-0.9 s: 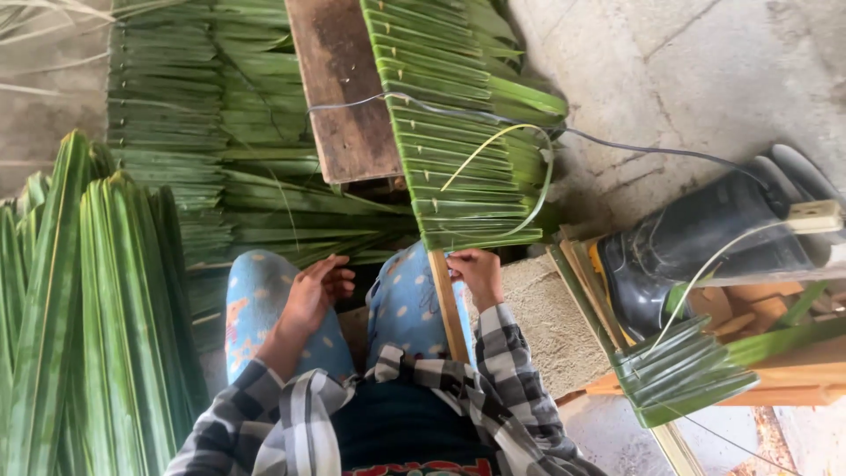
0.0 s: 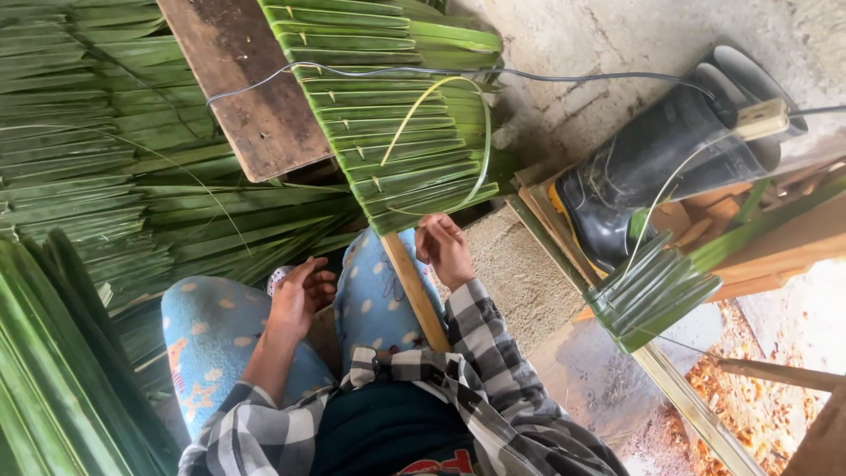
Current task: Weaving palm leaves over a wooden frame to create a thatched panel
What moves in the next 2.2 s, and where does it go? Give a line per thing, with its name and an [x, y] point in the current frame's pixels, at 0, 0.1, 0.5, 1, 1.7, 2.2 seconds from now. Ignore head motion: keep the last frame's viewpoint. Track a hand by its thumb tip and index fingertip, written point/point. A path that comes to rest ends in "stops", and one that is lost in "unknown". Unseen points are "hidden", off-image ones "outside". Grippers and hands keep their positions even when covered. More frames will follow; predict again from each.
thin yellow-green stitching strip: [486, 111] [486, 111] [477, 110] [469, 110] [470, 109] [487, 102]
right hand: [432, 219]/[426, 222] [424, 220]/[418, 224] [437, 218]/[429, 222] [438, 206]/[430, 206] [438, 206]/[430, 204] [421, 214]/[414, 214]

